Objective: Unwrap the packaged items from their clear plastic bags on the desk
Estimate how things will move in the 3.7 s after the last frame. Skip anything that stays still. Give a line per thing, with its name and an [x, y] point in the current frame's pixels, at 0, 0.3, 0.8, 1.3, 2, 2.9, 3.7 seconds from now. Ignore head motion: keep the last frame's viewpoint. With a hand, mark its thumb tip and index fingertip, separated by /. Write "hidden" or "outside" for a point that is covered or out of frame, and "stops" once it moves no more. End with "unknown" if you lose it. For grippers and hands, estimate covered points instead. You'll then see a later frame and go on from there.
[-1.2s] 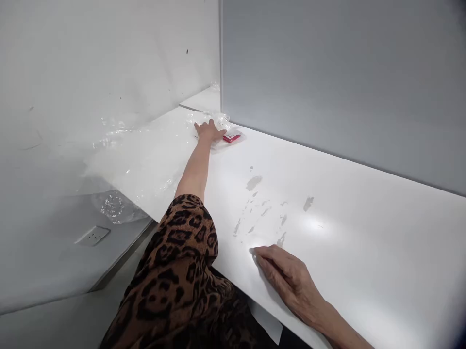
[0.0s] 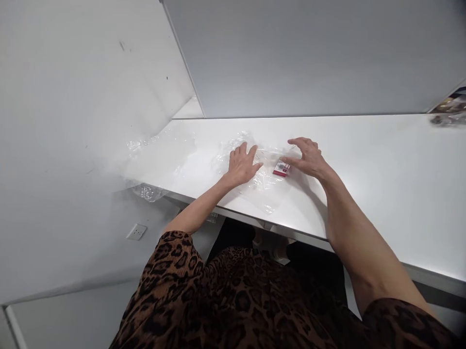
red and white card pack: [282, 169] [282, 169] [285, 160] [304, 161] [333, 161] stops
flat clear plastic bag: [271, 179] [279, 171] [281, 176] [285, 172] [294, 184] hidden [172, 151]
left hand: [262, 160]/[255, 146] [275, 152]/[273, 133] [273, 154]/[268, 151] [257, 178]/[248, 172] [258, 182]/[253, 186] unknown
right hand: [279, 158]/[286, 144] [301, 142]/[306, 132] [279, 165]/[286, 156] unknown

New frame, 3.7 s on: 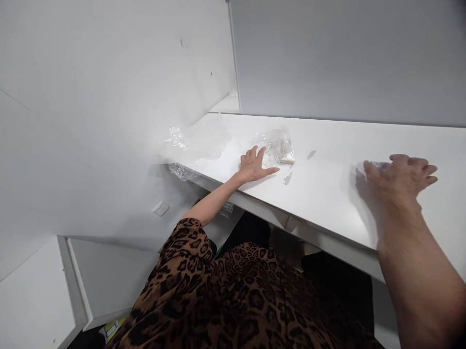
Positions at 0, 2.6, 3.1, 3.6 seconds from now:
red and white card pack: [379, 167] [386, 176] stops
gold and red foil packets: [286, 152] [314, 168] [312, 165] [302, 150]
crinkled clear plastic bag: [273, 147] [334, 162] [334, 158] [285, 186]
left hand: [274, 167]/[264, 153] [320, 162]/[313, 155] [317, 153]/[319, 150] [298, 143]/[307, 138]
right hand: [368, 163]/[385, 160] [378, 133]/[331, 147] [353, 157]/[337, 159] [304, 189]/[300, 177]

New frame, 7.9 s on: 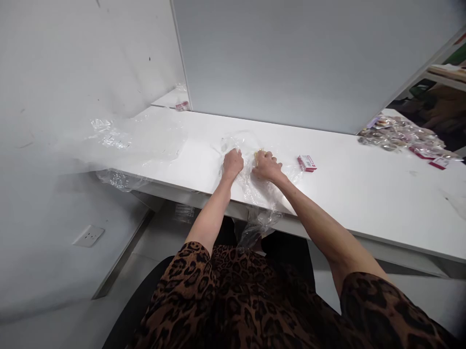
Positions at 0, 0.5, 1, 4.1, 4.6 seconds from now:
gold and red foil packets: [258, 158] [275, 155] [286, 161] [289, 169] [289, 169]
crinkled clear plastic bag: [251, 174] [245, 176] [239, 173] [219, 145] [227, 151]
stack of clear plastic bags: [127, 147] [127, 147] [127, 147] [201, 167] [206, 166]
left hand: [239, 150]/[242, 156] [221, 148]/[225, 152] [213, 145]/[209, 144] [231, 187]/[226, 160] [230, 181]/[231, 161]
right hand: [255, 169]/[257, 155] [270, 156]/[275, 144] [285, 151]/[288, 150] [216, 161]/[223, 165] [235, 188]/[229, 186]

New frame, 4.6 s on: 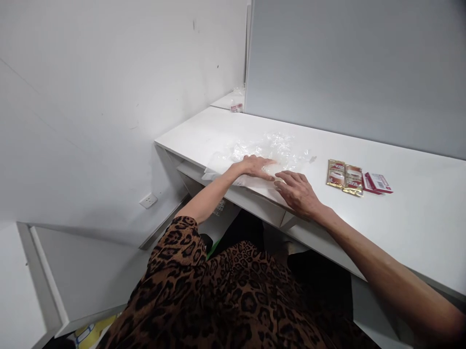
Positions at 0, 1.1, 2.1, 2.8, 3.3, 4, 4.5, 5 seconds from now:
stack of clear plastic bags: [251, 163] [273, 152] [324, 154] [312, 158] [295, 158] [221, 61] [232, 89] [232, 89]
left hand: [273, 181]/[277, 162] [272, 156]/[268, 154] [282, 164]/[281, 169] [287, 157]/[279, 147] [293, 180]/[280, 164] [222, 96]/[205, 82] [254, 148]/[256, 140] [328, 168]/[321, 167]
right hand: [279, 188]/[272, 185] [298, 142]/[303, 141] [289, 185]/[305, 172] [305, 168]/[312, 168] [296, 153]/[292, 152] [298, 211]/[298, 195] [297, 208]/[295, 202] [392, 190]/[396, 188]

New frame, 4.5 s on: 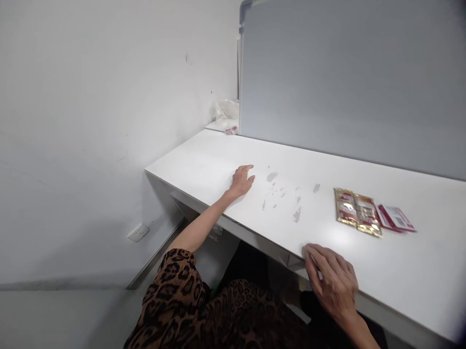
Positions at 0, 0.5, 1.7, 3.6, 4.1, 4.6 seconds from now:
red and white card pack: [396, 219] [396, 219] [392, 212] outside outside outside
left hand: [252, 175]/[253, 165] [336, 199]/[327, 195] [346, 202]/[336, 196] stops
right hand: [307, 253]/[304, 246] [419, 230]/[421, 225] [378, 219]/[389, 206] outside unknown

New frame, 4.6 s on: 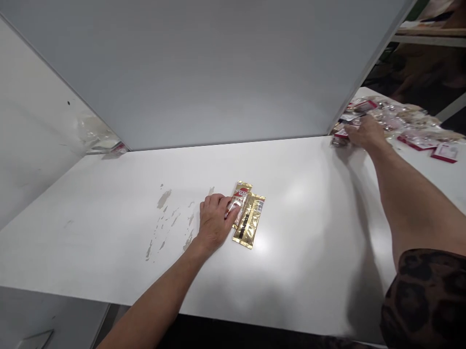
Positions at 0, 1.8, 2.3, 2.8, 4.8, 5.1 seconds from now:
red and white card pack: [349, 120] [365, 107] stops
wrapped round metal trinkets: [339, 141] [339, 141] [339, 141] [339, 141] [370, 120] hidden

